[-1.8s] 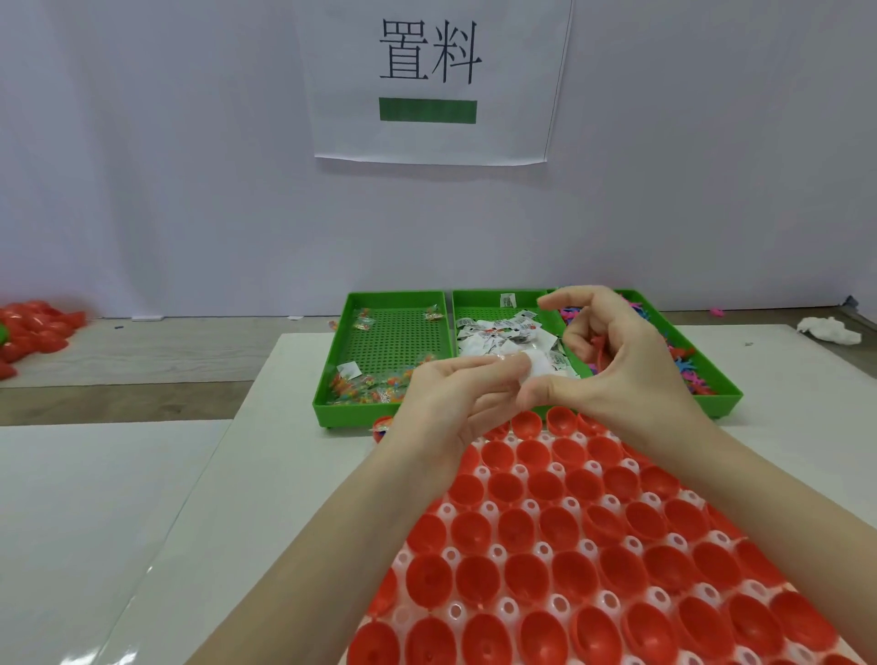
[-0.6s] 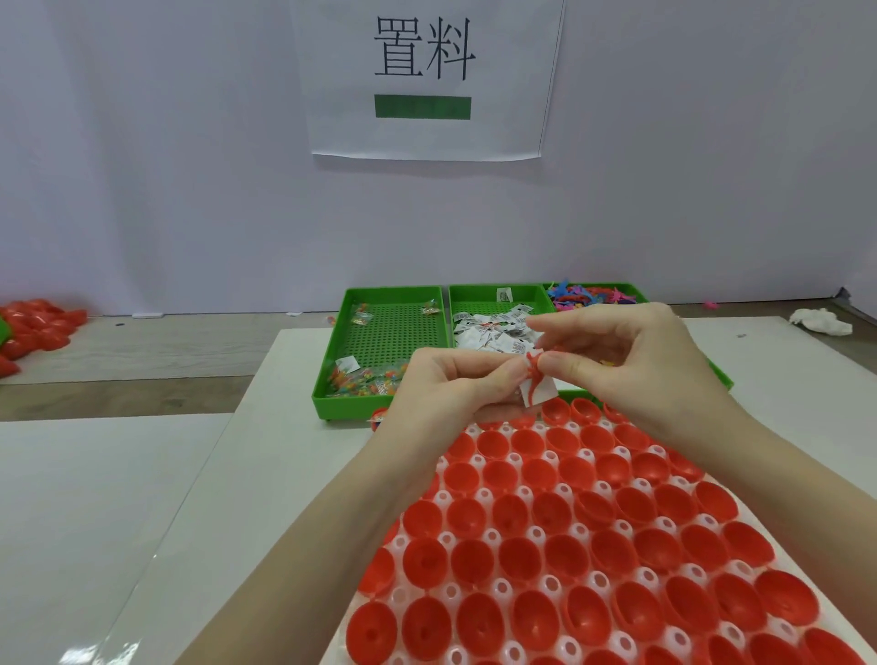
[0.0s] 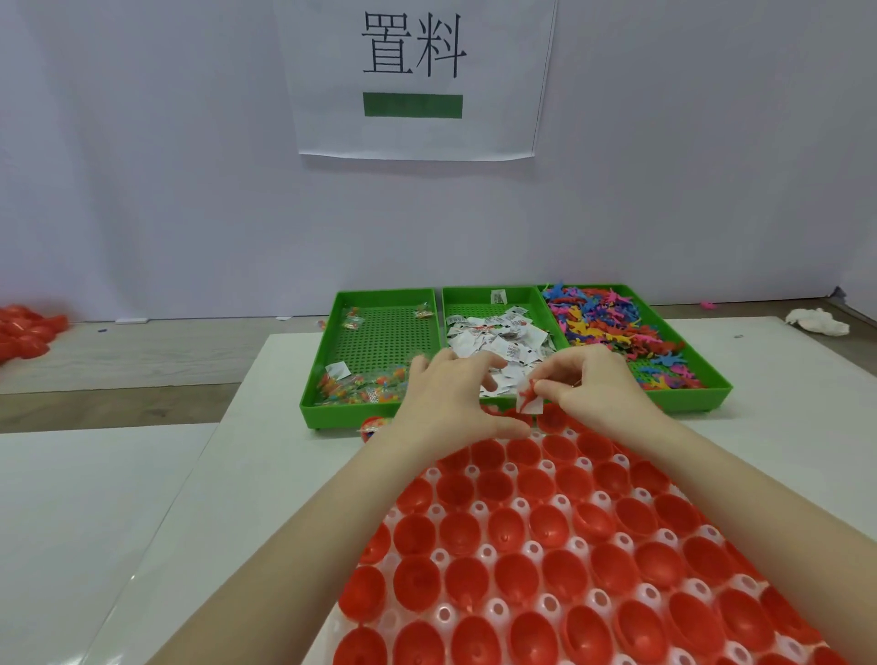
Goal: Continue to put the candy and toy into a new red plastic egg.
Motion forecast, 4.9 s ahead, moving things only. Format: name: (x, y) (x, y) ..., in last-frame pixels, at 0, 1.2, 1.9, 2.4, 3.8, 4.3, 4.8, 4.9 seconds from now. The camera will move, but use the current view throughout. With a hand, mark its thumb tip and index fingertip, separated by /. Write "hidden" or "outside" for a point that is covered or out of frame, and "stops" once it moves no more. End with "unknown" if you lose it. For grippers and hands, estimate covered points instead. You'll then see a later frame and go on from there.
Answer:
white paper slip: hidden hidden hidden hidden (534, 346) (490, 347) (486, 357) (502, 359)
clear candy packet: hidden hidden hidden (348, 354) (442, 357) hidden hidden hidden
left hand: (534, 421)/(507, 357) (542, 425)/(519, 378) (381, 373)/(360, 357) (374, 349)/(359, 335) (463, 360)/(469, 334) (510, 336)/(524, 335) (495, 340)/(490, 329) (504, 346)/(511, 343)
right hand: (532, 385)/(521, 387) (510, 417)/(502, 402) (622, 381)/(641, 367) (631, 351)/(646, 338) (530, 343)/(554, 377) (512, 369)/(514, 387) (550, 338)/(523, 303) (548, 337)/(527, 321)

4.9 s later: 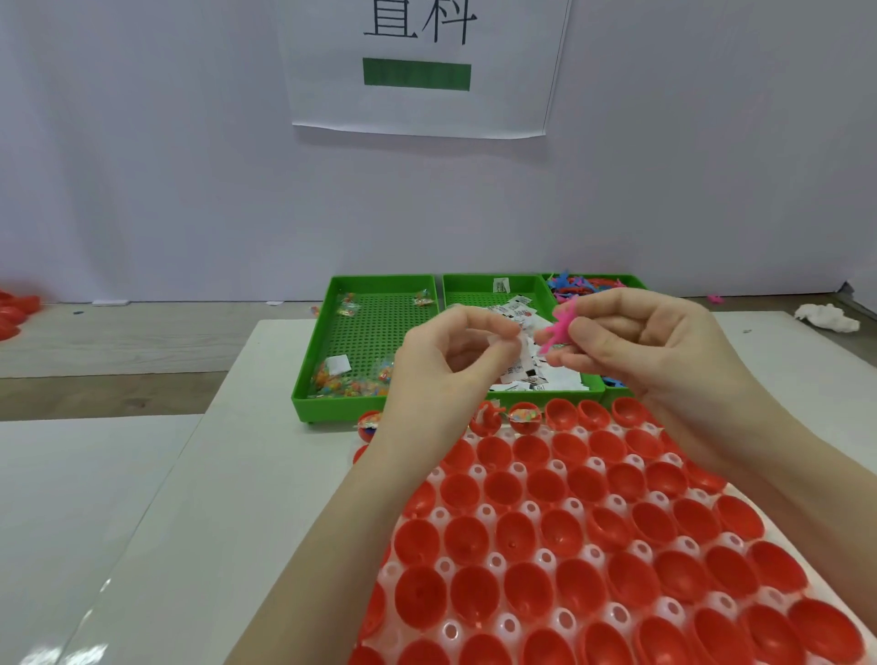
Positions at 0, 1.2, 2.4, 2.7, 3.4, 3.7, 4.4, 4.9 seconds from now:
pink plastic toy figure: (560, 328) (598, 315) (561, 400) (570, 409) (562, 414) stops
white paper slip: (517, 352) (578, 316) hidden hidden hidden hidden hidden hidden
left hand: (519, 339)/(527, 335) (601, 332)/(596, 278) (576, 423)/(553, 359) (573, 423)/(556, 370) (578, 429)/(560, 384) (578, 419)/(553, 365) (362, 360)/(354, 380) (346, 307)/(351, 305)
right hand: (573, 330)/(548, 312) (584, 323)/(588, 295) (557, 395)/(550, 402) (554, 400)/(543, 391) (561, 425)/(549, 395) (583, 418)/(569, 375) (649, 355)/(651, 355) (593, 321)/(575, 334)

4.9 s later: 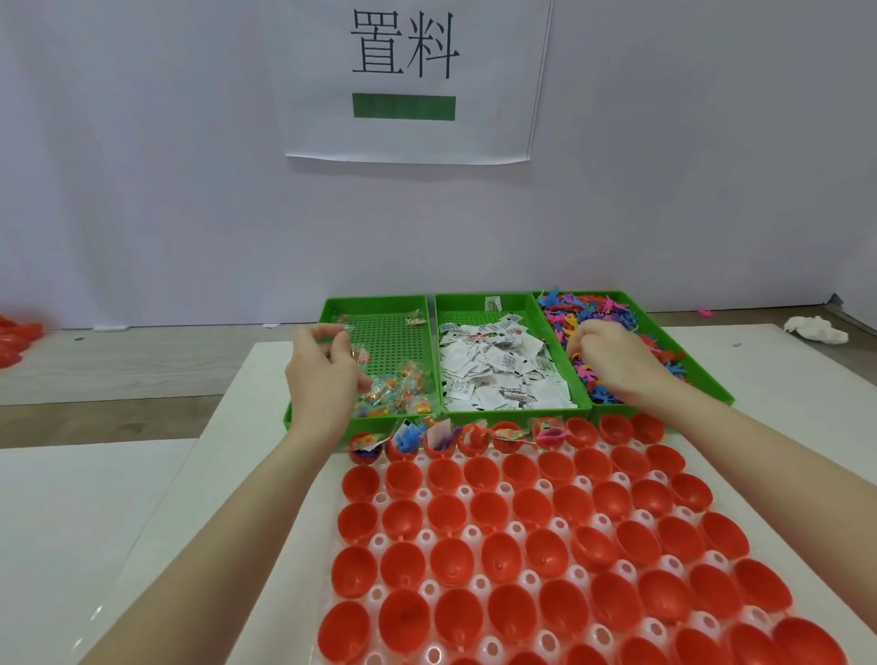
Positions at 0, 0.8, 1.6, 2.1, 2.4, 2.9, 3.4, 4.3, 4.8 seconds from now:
red plastic toy figure: hidden hidden hidden (557, 341) (569, 340) (554, 345) (553, 367) (567, 371) (588, 406)
white paper slip: hidden (550, 353) (541, 347) (494, 360) (502, 363) (519, 356) (530, 363) (573, 402) (570, 401)
clear candy packet: (352, 352) (402, 361) (444, 371) hidden hidden hidden hidden hidden hidden
left hand: (336, 331)/(341, 328) (416, 357)/(419, 362) (456, 370)/(465, 376) (501, 348)/(529, 357) (507, 362)/(502, 339) (526, 360)/(495, 338) (536, 374)/(513, 344) (574, 384)/(560, 358) (605, 422)/(579, 378)
right hand: (580, 339)/(563, 352) (549, 338)/(565, 369) (531, 325)/(536, 339) (487, 339)/(487, 339) (554, 311)/(498, 318) (561, 349)/(542, 328) (571, 361)/(557, 342) (553, 377)/(538, 360) (588, 400)/(576, 401)

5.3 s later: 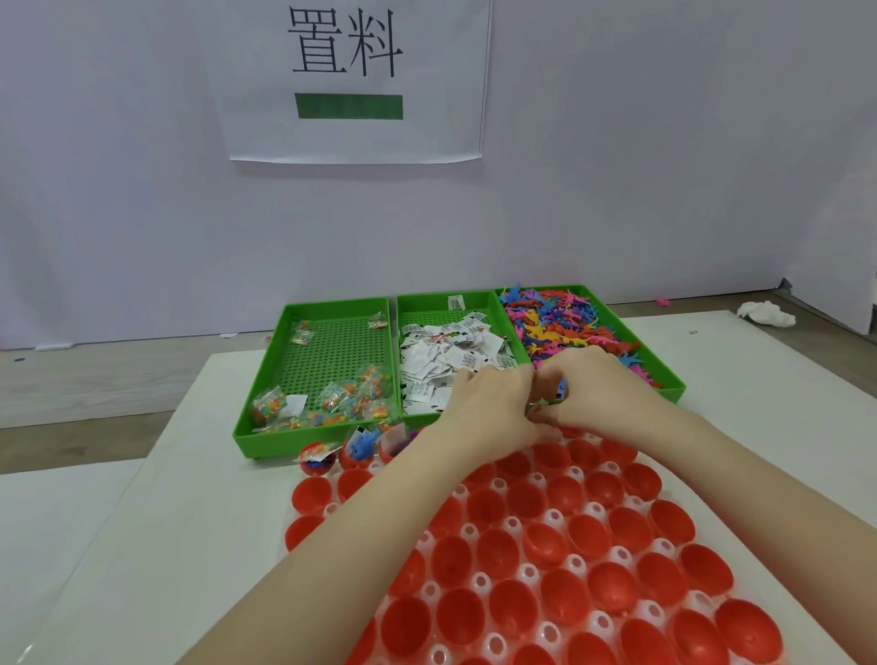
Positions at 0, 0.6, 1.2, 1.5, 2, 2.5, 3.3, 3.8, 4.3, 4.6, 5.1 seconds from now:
blue plastic toy figure: hidden hidden hidden hidden (526, 343) (519, 342) (490, 339) (475, 342) (454, 370) (476, 385) (543, 383)
white paper slip: hidden hidden hidden hidden hidden (494, 376) (436, 381) (436, 369) (443, 376) (465, 382) (554, 369)
clear candy packet: hidden hidden (297, 342) (284, 351) (303, 356) (365, 378) (410, 394) hidden hidden hidden hidden
left hand: (564, 425)/(532, 381) (330, 392)/(310, 364) (310, 347)/(303, 331) (285, 357)/(295, 360) (310, 350)/(316, 350) (367, 366)/(377, 366) (413, 382)/(431, 388) (427, 375)/(441, 385) (444, 373)/(466, 376) (458, 385)/(485, 399) (531, 382)/(545, 366)
right hand: (526, 406)/(523, 398) (569, 382)/(588, 361) (593, 354)/(590, 360) (591, 337)/(595, 347) (481, 364)/(501, 374) (473, 353)/(484, 364) (420, 355)/(427, 371) (422, 307)/(423, 333) (449, 377)/(435, 351) (458, 384)/(441, 353) (524, 393)/(511, 373)

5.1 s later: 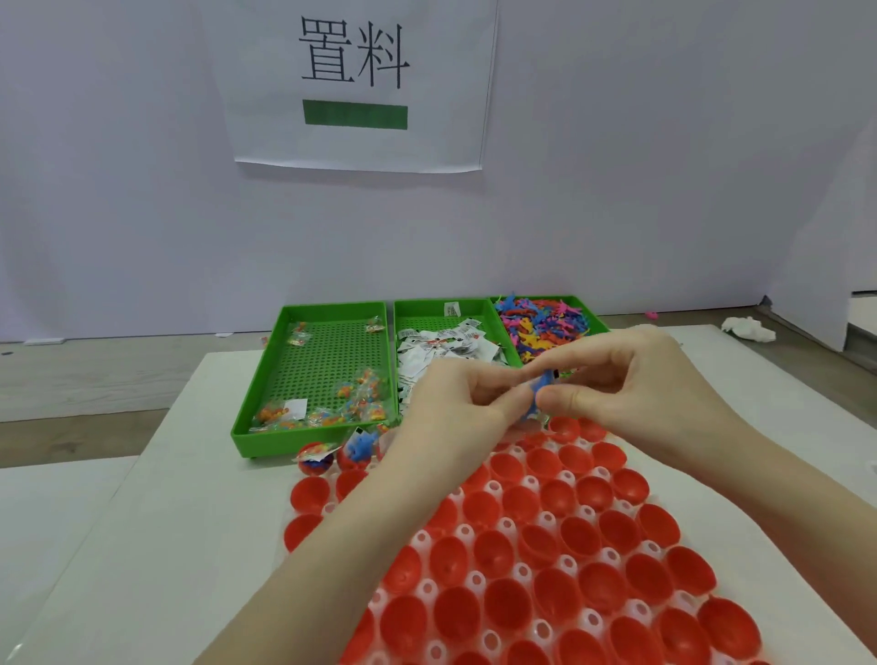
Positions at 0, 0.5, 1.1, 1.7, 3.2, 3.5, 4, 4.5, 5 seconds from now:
blue plastic toy figure: (540, 389) (580, 400) (564, 414) (570, 430) (574, 428) (574, 428) (574, 428) hidden hidden
white paper slip: (551, 376) (579, 405) (571, 413) (563, 422) (566, 418) (566, 418) (566, 418) hidden hidden
blue plastic toy figure: hidden hidden hidden hidden hidden hidden hidden (542, 408) (558, 381)
white paper slip: hidden hidden hidden hidden hidden (480, 403) (456, 332) (468, 404) (484, 417)
clear candy packet: hidden hidden hidden hidden (306, 407) (300, 384) (331, 348) hidden hidden
left hand: (529, 387)/(542, 373) (565, 405)/(550, 369) (559, 425)/(546, 403) (548, 410)/(537, 401) (332, 403)/(323, 406) (322, 380)/(316, 371) (338, 345)/(317, 332) (497, 426)/(488, 389) (494, 426)/(486, 394)
right hand: (523, 398)/(512, 378) (569, 403)/(571, 395) (548, 426)/(544, 393) (550, 411)/(547, 394) (513, 342)/(502, 357) (473, 410)/(481, 403) (445, 338)/(449, 327) (463, 424)/(464, 390) (551, 382)/(529, 296)

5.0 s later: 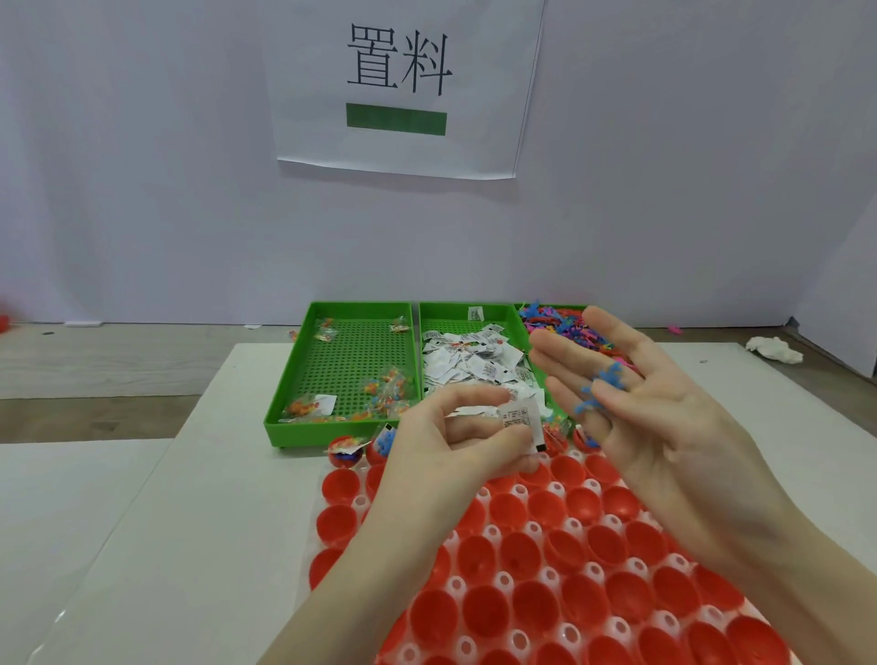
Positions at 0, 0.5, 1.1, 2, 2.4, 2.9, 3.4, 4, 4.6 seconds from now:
blue plastic toy figure: (600, 388) (569, 441) (591, 479) (632, 406) (607, 431) (602, 431) (601, 437) (617, 439) (617, 439)
white paper slip: (522, 420) (561, 464) (587, 499) (633, 414) (605, 427) (603, 428) hidden hidden hidden
left hand: (531, 429)/(525, 397) (567, 474)/(547, 405) (575, 486)/(589, 429) (631, 421)/(601, 387) (624, 432)/(608, 397) (625, 431)/(604, 407) (620, 437)/(593, 397) (354, 397)/(342, 381) (322, 390)/(312, 386)
right hand: (594, 389)/(572, 303) (531, 436)/(503, 368) (584, 494)/(570, 414) (634, 403)/(631, 385) (611, 433)/(606, 414) (614, 433)/(599, 411) (617, 451)/(598, 404) (583, 393)/(585, 371) (605, 353)/(594, 346)

